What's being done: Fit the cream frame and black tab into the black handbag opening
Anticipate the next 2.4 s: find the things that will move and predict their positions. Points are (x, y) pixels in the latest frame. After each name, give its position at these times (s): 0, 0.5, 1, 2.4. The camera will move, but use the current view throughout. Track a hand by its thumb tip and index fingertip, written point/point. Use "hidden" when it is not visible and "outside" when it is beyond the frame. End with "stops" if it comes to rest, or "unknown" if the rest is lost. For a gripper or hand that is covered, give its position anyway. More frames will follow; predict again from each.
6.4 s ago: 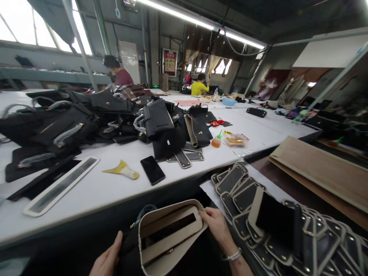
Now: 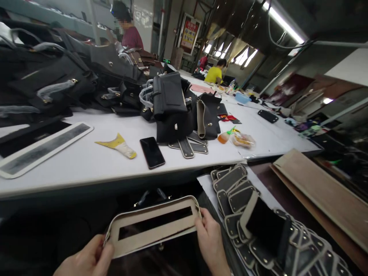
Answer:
cream slotted frame: (154, 226) (154, 227) (154, 227) (162, 223)
right hand: (198, 215)/(192, 212) (198, 216)/(192, 213) (193, 197)/(189, 199) (192, 213)/(194, 223)

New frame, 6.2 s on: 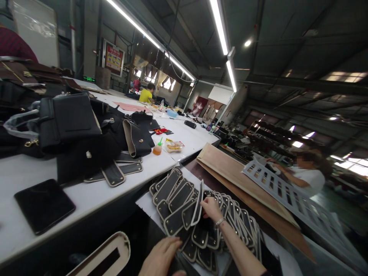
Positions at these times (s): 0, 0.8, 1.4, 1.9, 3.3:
cream-edged base panel with black tab: (198, 207) (187, 216) (183, 220) (154, 222) outside
right hand: (198, 200)/(199, 204) (206, 218)/(204, 227) (190, 227)/(197, 198) (156, 226)/(169, 181) outside

